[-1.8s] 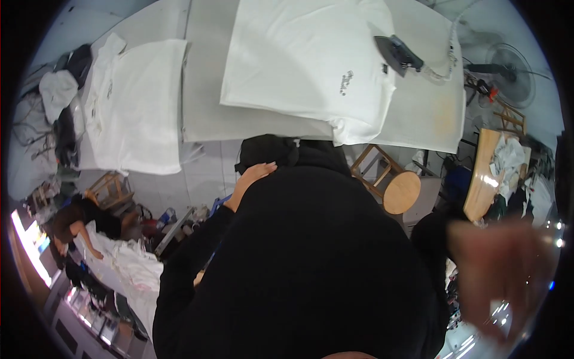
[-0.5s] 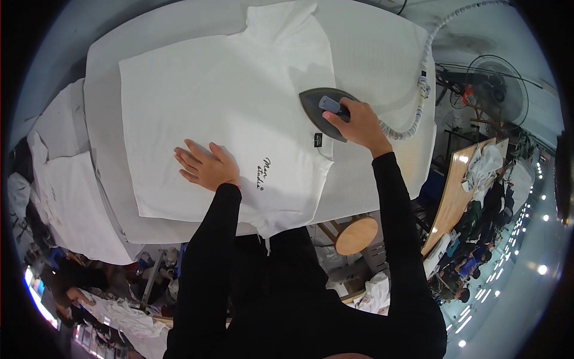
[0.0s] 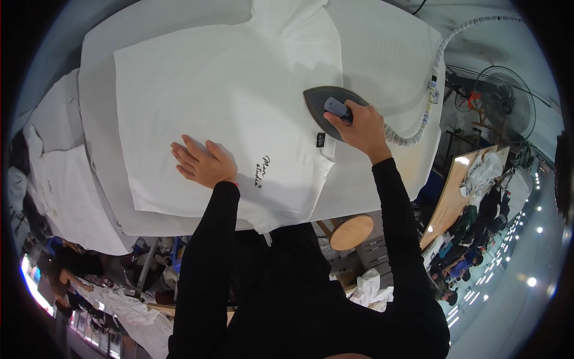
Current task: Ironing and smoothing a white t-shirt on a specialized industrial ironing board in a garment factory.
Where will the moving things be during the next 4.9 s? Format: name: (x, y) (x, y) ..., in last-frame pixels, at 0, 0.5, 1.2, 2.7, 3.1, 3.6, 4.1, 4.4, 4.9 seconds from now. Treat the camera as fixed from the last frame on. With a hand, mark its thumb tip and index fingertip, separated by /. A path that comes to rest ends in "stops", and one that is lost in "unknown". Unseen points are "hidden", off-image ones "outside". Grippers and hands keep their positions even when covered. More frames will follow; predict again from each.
grey steam iron: (333, 110) (334, 110) (335, 109) (327, 104) (323, 113) (333, 110) (333, 115) (340, 114) (354, 119)
right hand: (326, 116)/(349, 121) (327, 115)/(351, 122) (326, 116)/(349, 120) (329, 100)/(346, 105) (320, 124)/(343, 120) (328, 118)/(351, 118) (327, 133)/(350, 127) (328, 132)/(349, 124) (323, 133)/(344, 126)

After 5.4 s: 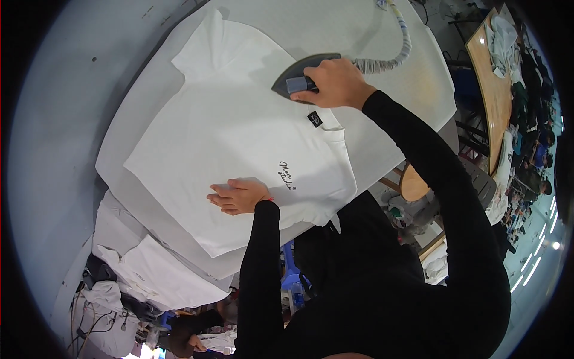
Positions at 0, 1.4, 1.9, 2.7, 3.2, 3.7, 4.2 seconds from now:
grey steam iron: (305, 79) (284, 77) (279, 96) (288, 98) (295, 85) (297, 98) (311, 70)
right hand: (299, 102)/(319, 87) (266, 96)/(294, 85) (269, 113)/(295, 97) (287, 104)/(310, 90) (289, 87)/(315, 76) (298, 109)/(317, 90) (303, 68)/(327, 59)

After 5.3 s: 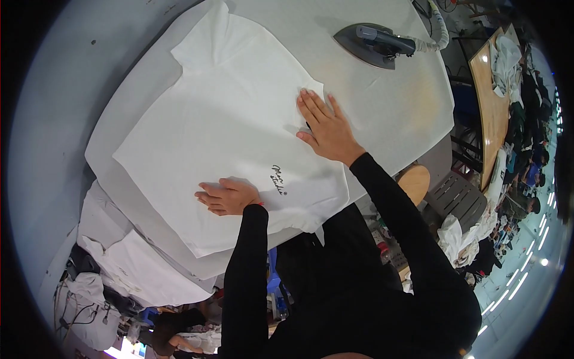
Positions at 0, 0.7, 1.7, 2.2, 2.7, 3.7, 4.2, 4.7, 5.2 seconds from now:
grey steam iron: (370, 44) (370, 44) (264, 113) (300, 93) stops
right hand: (300, 132)/(302, 96) (313, 101)/(311, 102) (259, 105)/(272, 92) (300, 93)/(317, 85) (305, 96)/(321, 84) (300, 99)/(322, 87) stops

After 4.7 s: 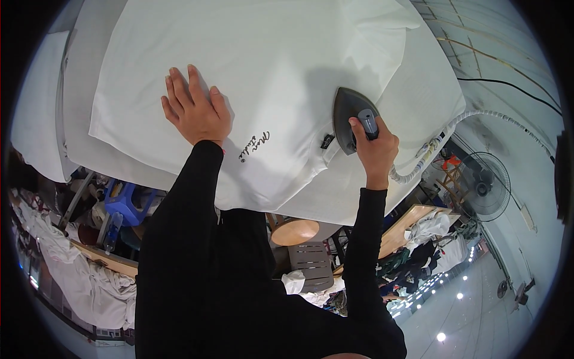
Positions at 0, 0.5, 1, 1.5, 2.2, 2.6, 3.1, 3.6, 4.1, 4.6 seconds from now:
grey steam iron: (357, 120) (357, 120) (356, 120) (356, 120) (355, 119) (356, 120) (358, 118) (362, 118) (389, 137) (359, 128)

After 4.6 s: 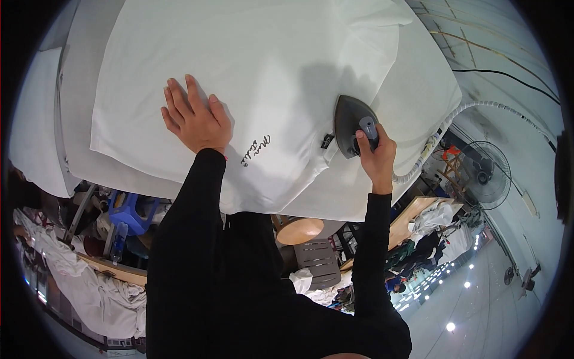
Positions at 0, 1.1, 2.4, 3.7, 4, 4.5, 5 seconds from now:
grey steam iron: (357, 127) (357, 127) (354, 131) (350, 133) (351, 132) (357, 129) (347, 133)
right hand: (356, 131)/(367, 137) (349, 135)/(366, 142) (348, 137)/(365, 141) (344, 138)/(361, 143) (344, 138)/(361, 142) (347, 134)/(364, 141) (340, 142)/(358, 144)

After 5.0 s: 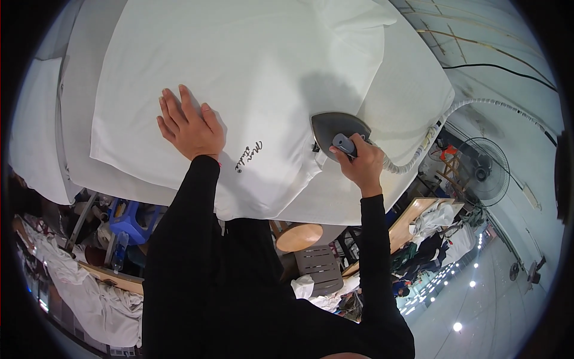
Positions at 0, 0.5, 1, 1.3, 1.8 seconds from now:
right hand: (332, 145)/(351, 147) (343, 135)/(359, 142) (337, 140)/(355, 146) (336, 139)/(355, 145) (344, 144)/(356, 144)

